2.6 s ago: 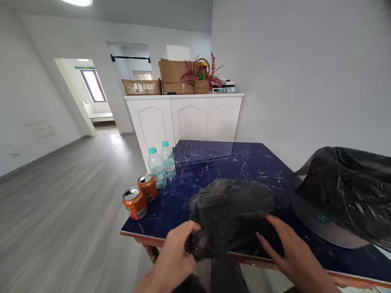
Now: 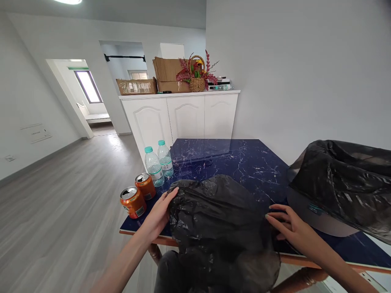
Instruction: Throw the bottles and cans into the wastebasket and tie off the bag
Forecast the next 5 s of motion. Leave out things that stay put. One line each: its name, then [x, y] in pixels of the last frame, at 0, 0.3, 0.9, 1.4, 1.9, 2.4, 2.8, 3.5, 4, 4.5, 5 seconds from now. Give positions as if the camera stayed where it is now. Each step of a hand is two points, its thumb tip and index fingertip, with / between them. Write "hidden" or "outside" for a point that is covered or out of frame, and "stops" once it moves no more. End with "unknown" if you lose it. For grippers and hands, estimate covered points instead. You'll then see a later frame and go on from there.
spare black trash bag: [223, 232] [213, 232] [215, 232] [215, 211] [256, 212] [228, 226] [228, 218] [233, 205] [232, 201] [219, 203] [224, 217]
left hand: [179, 188]/[180, 190] [179, 185]/[187, 184] [205, 224]/[207, 217] [171, 167]/[169, 167] unknown
right hand: [268, 213]/[269, 209] [253, 230]/[252, 205] [231, 215]/[223, 188] [268, 194]/[259, 185] [262, 156]/[270, 136] [223, 218]/[221, 196] [223, 275]/[210, 244] [252, 180]/[247, 168] [201, 208]/[199, 189] [229, 198]/[224, 183] [206, 237]/[201, 215]

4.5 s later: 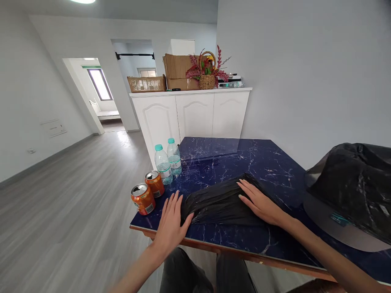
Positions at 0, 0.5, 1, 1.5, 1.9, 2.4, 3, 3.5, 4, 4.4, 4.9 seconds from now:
spare black trash bag: [229, 203] [236, 217] [230, 210] [231, 213] [236, 225] [230, 214] [236, 213] [232, 211] [244, 189] [268, 172] [281, 169]
left hand: [191, 213]/[188, 197] outside/[224, 284] [238, 242]/[239, 213] [222, 240]/[230, 213] [218, 240]/[220, 235] [216, 200]/[219, 200] [227, 241]/[234, 212] [196, 202]/[198, 200] [193, 202]/[195, 202] stops
right hand: [240, 199]/[235, 183] [217, 238]/[211, 215] [233, 202]/[230, 186] [239, 223]/[232, 201] [252, 248]/[243, 244] [227, 219]/[224, 200] [226, 234]/[227, 209] [212, 250]/[216, 221] [229, 208]/[233, 193] [258, 179]/[261, 175] [268, 170]/[279, 168]

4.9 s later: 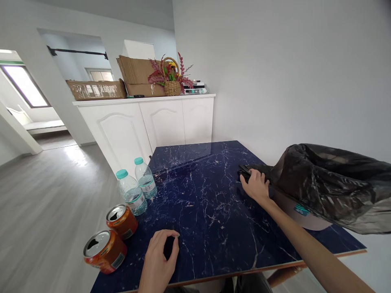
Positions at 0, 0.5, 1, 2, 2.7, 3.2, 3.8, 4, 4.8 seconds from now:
spare black trash bag: [254, 172] [283, 174] stops
gray plastic wastebasket: [309, 202] [309, 202] [303, 197] [275, 199] [218, 211] stops
translucent black bin liner: [330, 183] [330, 183] [337, 176] [287, 176] [224, 190] stops
clear bottle with teal cap: [145, 179] [145, 179] [145, 179] [145, 179] [145, 179] [145, 179] [172, 130] [214, 146] [200, 185]
left hand: [177, 238]/[179, 236] [180, 238]/[180, 237] [180, 237]/[179, 235] [179, 240]/[180, 239] [178, 250]/[180, 247] [147, 158]/[142, 153] [170, 114]/[158, 102] [260, 103]/[226, 87] [232, 180]/[228, 178]
right hand: [244, 176]/[252, 172] [270, 185]/[266, 168] [336, 179]/[339, 181] [300, 186]/[311, 192] [267, 199]/[256, 183] [272, 205]/[266, 211] stops

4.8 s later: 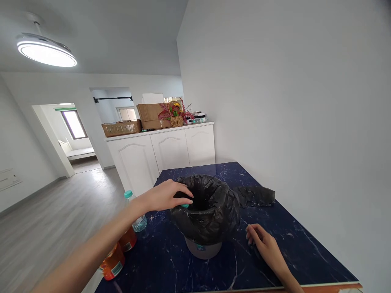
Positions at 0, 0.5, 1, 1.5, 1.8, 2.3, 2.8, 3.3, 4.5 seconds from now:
clear bottle with teal cap: [137, 216] [137, 216] [136, 173] [200, 198] [202, 202] [198, 208] stops
orange soda can: [128, 239] [128, 239] [128, 239] [128, 239] [128, 239] [128, 239] [128, 236] [172, 188] [188, 204]
orange soda can: [112, 264] [112, 264] [112, 264] [112, 264] [112, 264] [112, 264] [112, 264] [112, 264] [143, 192]
left hand: [194, 201]/[196, 199] [138, 192]/[134, 186] [128, 170]/[126, 162] [201, 197]/[204, 188] [205, 207]/[213, 195] [146, 194]/[146, 187] [133, 229]/[133, 216] [175, 191]/[167, 164] [135, 189]/[136, 176]

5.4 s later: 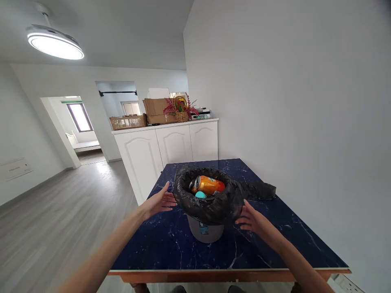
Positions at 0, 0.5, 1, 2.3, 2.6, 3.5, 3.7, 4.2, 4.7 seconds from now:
translucent black bin liner: [209, 202] [207, 187] [205, 176] [158, 146] [125, 191] [103, 271] [107, 283] outside outside
clear bottle with teal cap: [201, 196] hidden hidden [145, 149] [86, 206] hidden hidden hidden hidden
left hand: [171, 182]/[177, 196] [182, 178]/[182, 179] [185, 157]/[184, 157] [81, 101]/[65, 106] [53, 144]/[37, 146] [52, 239]/[48, 238] [55, 247]/[60, 237] [67, 240]/[42, 255] [118, 249]/[112, 247]
right hand: [244, 202]/[235, 211] [231, 173]/[232, 176] [226, 154]/[229, 156] [226, 92]/[229, 101] [188, 125]/[185, 127] [192, 229]/[189, 223] [204, 236]/[195, 219] [194, 220]/[191, 244] [179, 255]/[174, 257]

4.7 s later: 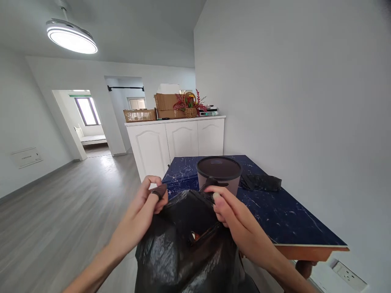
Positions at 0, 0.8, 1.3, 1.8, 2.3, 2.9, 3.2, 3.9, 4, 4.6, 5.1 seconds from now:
translucent black bin liner: [189, 247] [217, 240] [235, 215] [217, 202] [217, 201] [213, 211] [215, 223] [217, 220] [217, 220] [216, 220] [214, 218]
clear bottle with teal cap: hidden hidden [218, 237] [196, 210] [192, 215] hidden hidden [194, 233] [194, 232] hidden hidden
left hand: [168, 193]/[161, 193] [176, 169]/[178, 184] [199, 159]/[205, 168] [199, 162]/[202, 167] [198, 158]/[201, 166] [214, 176]/[216, 186] [217, 188]/[225, 190] [205, 199]/[208, 195] [203, 197]/[208, 198] [208, 187]/[211, 196] [212, 179]/[209, 184]
right hand: [215, 198]/[207, 204] [260, 190]/[249, 203] [251, 174]/[243, 178] [230, 170]/[222, 169] [235, 161]/[233, 165] [213, 181]/[208, 173] unknown

